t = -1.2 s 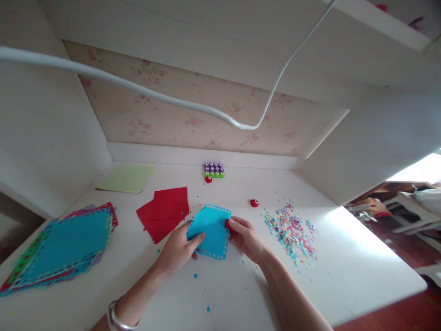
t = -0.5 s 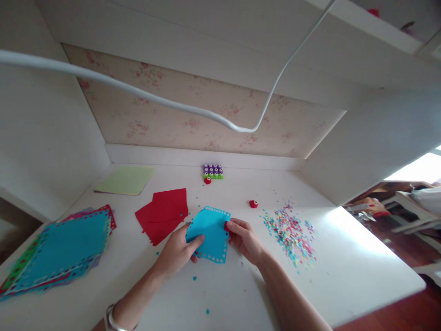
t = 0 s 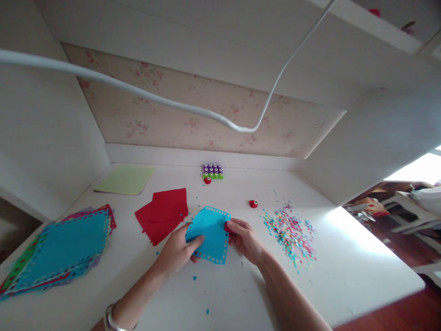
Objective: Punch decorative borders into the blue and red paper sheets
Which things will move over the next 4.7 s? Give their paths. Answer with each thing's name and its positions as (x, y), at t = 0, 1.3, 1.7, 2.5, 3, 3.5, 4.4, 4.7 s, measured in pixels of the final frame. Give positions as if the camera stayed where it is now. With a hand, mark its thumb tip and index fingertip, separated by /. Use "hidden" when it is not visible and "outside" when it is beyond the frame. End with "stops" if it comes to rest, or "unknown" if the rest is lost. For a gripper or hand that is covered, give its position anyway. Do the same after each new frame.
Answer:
blue paper sheet with punched border: (210, 234) (206, 227) (207, 228) (207, 229) (208, 230) (208, 229) (203, 223) (204, 223)
red craft punch: (227, 226) (232, 226) (262, 214) (262, 202) stops
red craft punch: (207, 181) (207, 181) (207, 181) (207, 181) (207, 181) (207, 181) (223, 199) (230, 213)
left hand: (206, 234)/(204, 222) (203, 228)/(201, 225) (204, 229)/(201, 225) (204, 230)/(201, 225) (204, 230)/(201, 226) (202, 228)/(201, 223) (198, 224)/(197, 219) (199, 225)/(197, 220)
right hand: (227, 222)/(228, 230) (234, 223)/(228, 223) (263, 215)/(260, 205) (264, 204)/(259, 203) (264, 204)/(257, 202) (256, 185)/(249, 184) (225, 200)/(225, 197) (237, 212)/(232, 206)

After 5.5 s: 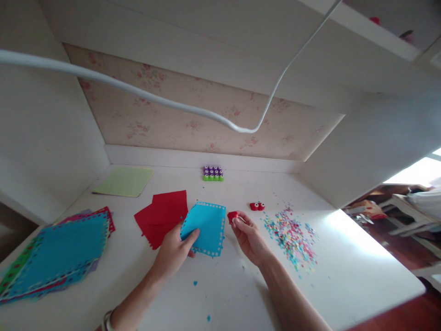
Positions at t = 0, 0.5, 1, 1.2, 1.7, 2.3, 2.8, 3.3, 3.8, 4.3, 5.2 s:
blue paper sheet with punched border: (205, 228) (206, 230) (209, 232) (209, 234) (209, 236) stops
red craft punch: (232, 217) (229, 221) (228, 222) (228, 223) (228, 226) (228, 226) (228, 225) (229, 226) (230, 225) (234, 228) (240, 231)
left hand: (199, 229)/(198, 224) (200, 229)/(198, 225) (202, 232)/(201, 229) (204, 233)/(201, 229) (205, 234)/(202, 225) (205, 234)/(201, 223) (205, 234)/(203, 225) (206, 234)/(203, 225) (206, 233)/(204, 230) (206, 233)/(203, 227) (204, 232)/(203, 232)
right hand: (235, 219)/(236, 213) (233, 219)/(228, 216) (231, 221)/(227, 216) (230, 222)/(224, 219) (228, 224)/(224, 221) (228, 221)/(224, 225) (229, 221)/(226, 227) (228, 223)/(225, 227) (230, 222)/(227, 228) (233, 227)/(228, 225) (237, 233)/(235, 228)

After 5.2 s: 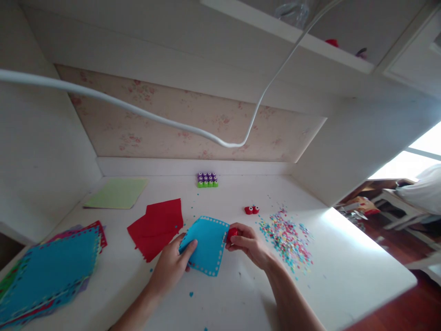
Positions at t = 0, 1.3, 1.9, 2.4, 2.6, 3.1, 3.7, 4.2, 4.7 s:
blue paper sheet with punched border: (206, 245) (203, 240) (202, 239) (202, 236) (209, 249) (206, 242) (206, 244) stops
red craft punch: (234, 235) (262, 209) stops
green craft punch: (216, 184) (216, 184) (215, 183) (218, 188) (226, 212) (229, 226) (228, 228) stops
right hand: (231, 238)/(228, 233) (263, 202)/(260, 199) (219, 189)/(216, 183) (218, 192)/(218, 189) (227, 210)/(226, 205) (233, 229)/(230, 225) (229, 233)/(229, 228) (230, 231)/(228, 229) (227, 234)/(226, 232)

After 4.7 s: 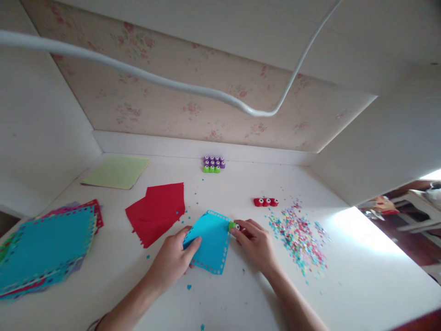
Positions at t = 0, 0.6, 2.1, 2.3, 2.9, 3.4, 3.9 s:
blue paper sheet with punched border: (209, 241) (209, 249) (205, 246) (205, 246) (204, 259) (204, 264) (197, 279)
green craft punch: (233, 227) (230, 234) (226, 240) (229, 241) (225, 246) (249, 241) (291, 202)
left hand: (203, 237)/(201, 238) (206, 253)/(205, 228) (212, 262)/(212, 241) (211, 261)/(211, 241) (208, 252)/(207, 236) (204, 253)/(202, 233) (201, 248)/(197, 245)
right hand: (233, 230)/(232, 225) (235, 228)/(232, 227) (227, 235)/(233, 239) (234, 237)/(234, 238) (228, 248)/(220, 241) (253, 244)/(245, 236) (292, 205)/(288, 200)

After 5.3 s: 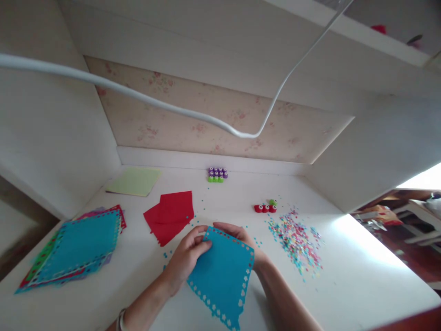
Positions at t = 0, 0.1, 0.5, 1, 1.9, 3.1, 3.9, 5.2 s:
left hand: (212, 240)/(213, 230) (212, 241)/(214, 230) (214, 243)/(216, 235) (215, 245)/(218, 237) (215, 245)/(217, 239) (214, 243)/(216, 241) stops
right hand: (222, 243)/(216, 225) (222, 246)/(216, 225) (218, 242)/(214, 235) (221, 240)/(216, 235) (221, 240)/(217, 236) (219, 248)/(215, 238) (218, 246)/(215, 242) (220, 240)/(220, 242)

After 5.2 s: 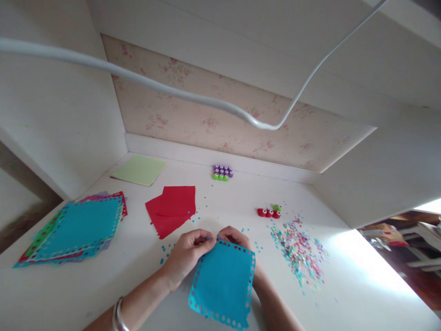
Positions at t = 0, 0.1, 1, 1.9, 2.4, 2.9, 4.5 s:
blue paper sheet with punched border: (223, 282) (231, 275) (213, 291) (219, 260) (220, 263) (219, 238) hidden
left hand: (217, 239)/(217, 242) (217, 238)/(217, 240) (219, 251)/(217, 236) (210, 232)/(211, 228) (212, 241)/(213, 232) (206, 227)/(201, 220) unknown
right hand: (221, 240)/(221, 243) (222, 242)/(222, 241) (220, 245)/(217, 251) (288, 231)/(286, 231) (304, 237)/(299, 230) (245, 241)/(240, 231) (233, 250)/(227, 252)

